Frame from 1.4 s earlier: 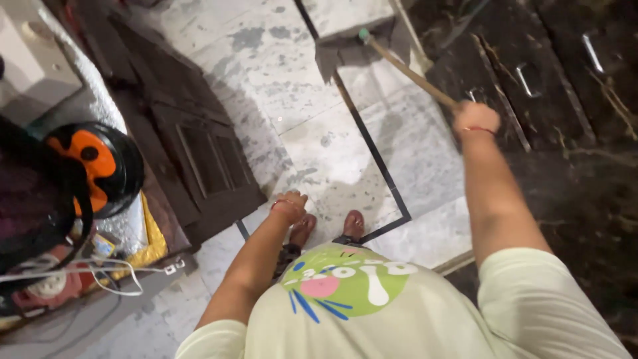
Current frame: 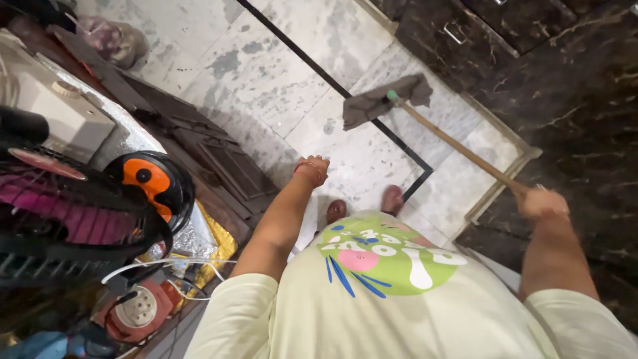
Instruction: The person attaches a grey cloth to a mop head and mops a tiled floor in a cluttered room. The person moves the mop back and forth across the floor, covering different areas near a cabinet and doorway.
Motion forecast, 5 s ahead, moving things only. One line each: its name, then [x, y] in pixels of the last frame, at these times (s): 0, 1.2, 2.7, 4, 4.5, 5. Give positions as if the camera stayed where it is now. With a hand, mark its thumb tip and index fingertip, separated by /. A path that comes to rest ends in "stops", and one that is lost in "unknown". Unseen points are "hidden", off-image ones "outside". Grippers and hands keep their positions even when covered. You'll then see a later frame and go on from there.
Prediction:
wooden-handled mop with grey cloth: [424, 122] [475, 250] [400, 75] [450, 289] [483, 235] [544, 157]
left hand: [326, 177]/[324, 168] [389, 244]/[398, 235] [337, 195]/[337, 185] [393, 277]/[400, 266] [447, 307]/[478, 286] [505, 251]/[561, 238]
right hand: [512, 189]/[515, 185] [540, 358]/[540, 347] [463, 143]/[460, 143] outside/[466, 352] [477, 291]/[472, 291] [524, 218]/[519, 218]

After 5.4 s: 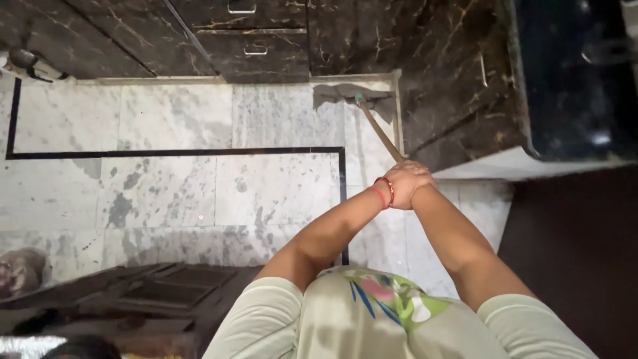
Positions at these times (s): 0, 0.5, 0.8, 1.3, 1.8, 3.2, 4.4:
wooden-handled mop with grey cloth: [370, 117] [394, 241] [402, 297] [387, 245] [415, 291] [332, 296] [452, 328]
left hand: [421, 201]/[432, 187] [477, 353]/[489, 338] outside [365, 357]/[364, 325] outside outside outside
right hand: [399, 178]/[398, 177] [446, 295]/[443, 288] [457, 345]/[451, 333] [439, 300]/[434, 290] [486, 349]/[474, 334] [430, 323]/[419, 311] outside

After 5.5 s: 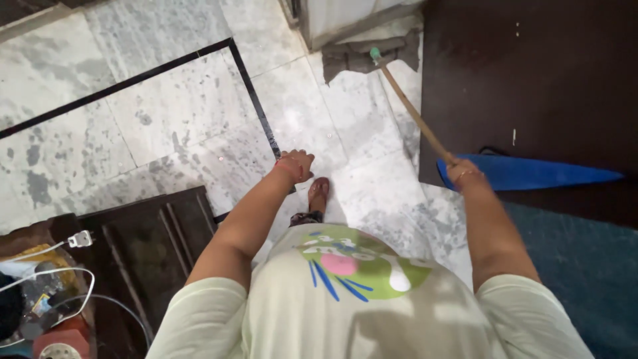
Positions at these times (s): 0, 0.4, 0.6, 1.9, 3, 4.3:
wooden-handled mop with grey cloth: [393, 84] [408, 175] [414, 213] [394, 110] [367, 151] [374, 218]
left hand: [312, 176]/[309, 162] [351, 215]/[349, 200] [369, 229]/[369, 214] [326, 190]/[325, 175] [330, 212]/[330, 199] [428, 241]/[417, 236]
right hand: [448, 165]/[452, 157] [462, 265]/[460, 249] [477, 311]/[472, 285] [451, 191]/[454, 178] [449, 205]/[444, 198] outside

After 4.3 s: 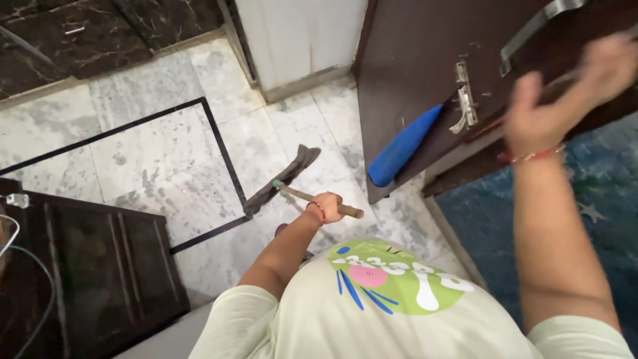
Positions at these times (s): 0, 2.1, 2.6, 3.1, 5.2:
wooden-handled mop with grey cloth: [296, 193] [211, 150] [225, 121] [218, 119] [201, 141]
dark brown door with metal latch: [444, 80] hidden hidden outside hidden
left hand: [345, 211]/[337, 211] [198, 130]/[200, 140] [217, 109]/[216, 117] [202, 102]/[204, 109] [182, 115]/[186, 127]

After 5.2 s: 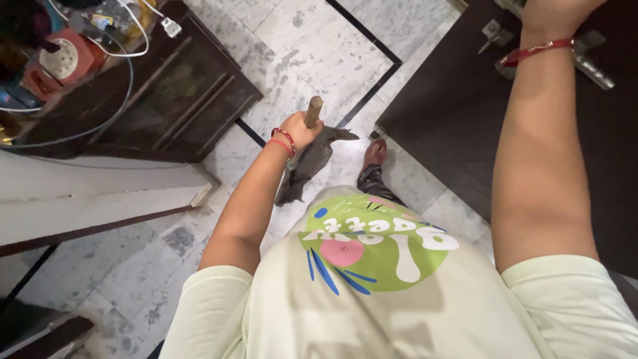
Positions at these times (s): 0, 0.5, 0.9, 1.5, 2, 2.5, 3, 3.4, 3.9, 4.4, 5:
wooden-handled mop with grey cloth: [304, 156] [292, 157] [288, 163] [309, 158] [318, 199] [281, 196] [260, 191] [320, 215] [423, 243] [396, 258] [467, 269]
left hand: [322, 123]/[314, 129] [302, 129]/[300, 134] [303, 136]/[302, 139] [336, 158]/[331, 158] [333, 223]/[322, 211] [307, 269]/[297, 259] [305, 326]/[296, 317] [331, 318]/[321, 308] [400, 329]/[389, 318] outside/[391, 350] outside/[440, 351]

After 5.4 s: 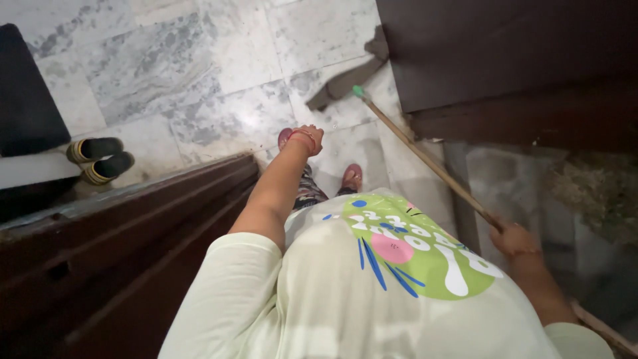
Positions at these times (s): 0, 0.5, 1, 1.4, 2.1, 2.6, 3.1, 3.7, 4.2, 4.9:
wooden-handled mop with grey cloth: [396, 130] [392, 137] [275, 38] outside [323, 88] [371, 123] [224, 89] [150, 128] [290, 131] [382, 149]
left hand: [318, 145]/[317, 137] [295, 148]/[295, 139] [239, 132]/[241, 126] [222, 124]/[225, 119] [304, 131]/[307, 123] [315, 146]/[318, 137] [265, 156]/[264, 145] [241, 157]/[241, 152] [342, 173]/[341, 161] [328, 180]/[328, 173]
right hand: [490, 227]/[494, 216] [517, 235]/[537, 239] [397, 107]/[408, 106] [285, 31]/[280, 29] [438, 144]/[438, 136] [505, 192]/[517, 185] [332, 75]/[342, 68] [245, 106]/[246, 108] [414, 151]/[409, 146] [478, 246]/[480, 239]

